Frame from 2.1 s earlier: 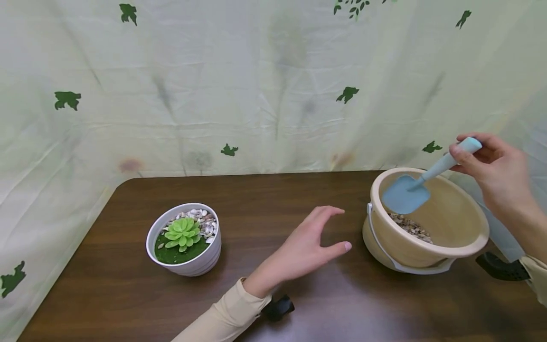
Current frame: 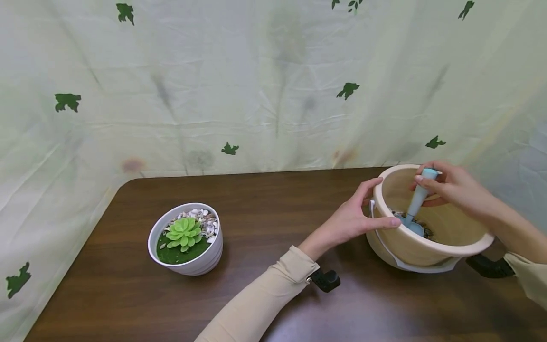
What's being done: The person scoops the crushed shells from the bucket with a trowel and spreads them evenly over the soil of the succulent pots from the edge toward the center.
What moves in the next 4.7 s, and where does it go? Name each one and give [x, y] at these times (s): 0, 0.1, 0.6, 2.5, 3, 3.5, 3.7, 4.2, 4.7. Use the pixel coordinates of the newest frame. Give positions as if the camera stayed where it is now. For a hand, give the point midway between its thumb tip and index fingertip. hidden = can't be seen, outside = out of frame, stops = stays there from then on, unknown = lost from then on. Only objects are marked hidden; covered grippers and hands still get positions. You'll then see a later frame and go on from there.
light blue trowel: [414, 209] [412, 209] [416, 207] hidden [440, 189] [415, 186] [405, 185] [379, 187] [360, 189]
left hand: [382, 199] [381, 199] [382, 199] [376, 201] [361, 214] [338, 225] [327, 230] [304, 242] [286, 257]
right hand: [409, 180] [408, 179] [420, 176] unknown

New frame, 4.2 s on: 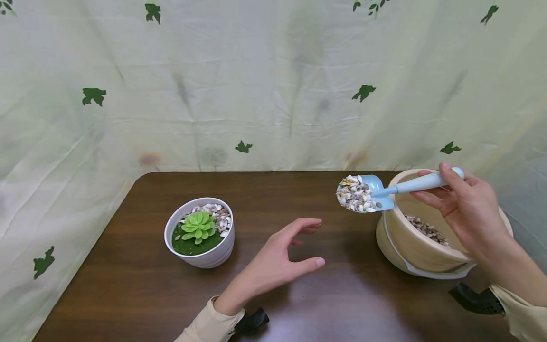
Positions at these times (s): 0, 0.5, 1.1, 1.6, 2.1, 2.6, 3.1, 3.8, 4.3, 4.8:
light blue trowel: [393, 190] [374, 190] [355, 194] [331, 201] [316, 210] [309, 212] [302, 212] [283, 210] [269, 210] [265, 208]
left hand: [316, 241] [298, 254] [279, 262] [244, 276] [202, 285] [171, 264] [172, 237] [180, 227] stops
right hand: [436, 174] [418, 176] [397, 180] [367, 182] [351, 189] [341, 191] [333, 190] [312, 188] [296, 189] [293, 188]

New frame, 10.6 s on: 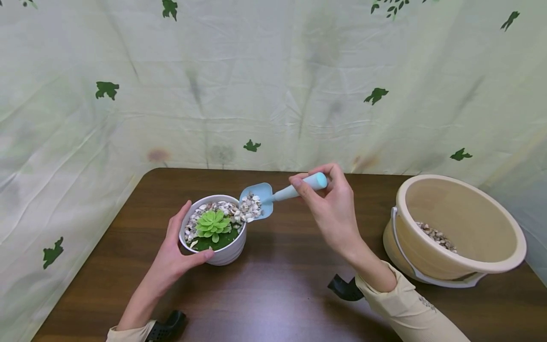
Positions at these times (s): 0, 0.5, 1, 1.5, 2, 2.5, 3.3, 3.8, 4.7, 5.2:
light blue trowel: [274, 198] [275, 198] [276, 199] [274, 199] [273, 200] [273, 199] [275, 198] [274, 200] [269, 206] [265, 210]
right hand: [293, 180] [296, 181] [295, 183] [292, 185] [289, 187] [288, 188] [289, 188] [287, 192] [279, 208] [275, 220]

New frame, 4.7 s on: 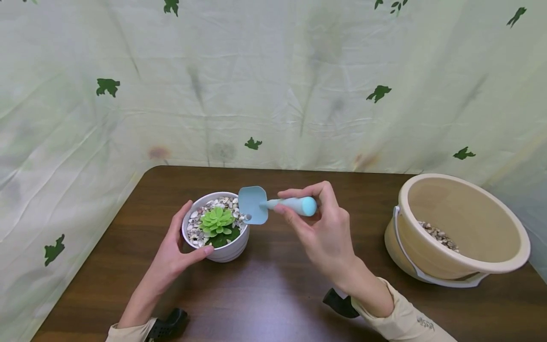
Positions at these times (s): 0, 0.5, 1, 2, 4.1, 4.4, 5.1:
light blue trowel: [270, 204] [267, 208] [275, 206] [325, 200] hidden [487, 188] [461, 198]
left hand: [194, 222] [196, 223] [196, 223] [180, 251] [329, 263] [346, 247] [394, 213]
right hand: [280, 206] [277, 218] [294, 204] [351, 179] unknown

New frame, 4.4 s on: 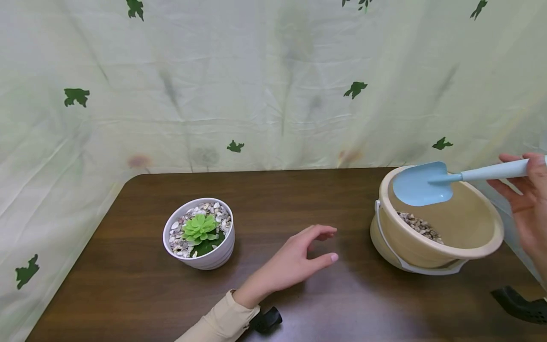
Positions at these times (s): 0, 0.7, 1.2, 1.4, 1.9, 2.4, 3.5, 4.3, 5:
light blue trowel: [459, 177] [436, 188] [429, 193] [432, 195] [433, 214] [422, 215] [417, 212] [443, 203] hidden
left hand: [330, 243] [375, 207] [387, 200] [388, 200] [387, 201] [388, 202] [386, 201] stops
right hand: [512, 157] [447, 167] [434, 171] [434, 172] [425, 187] [414, 188] [420, 182] [472, 176] unknown

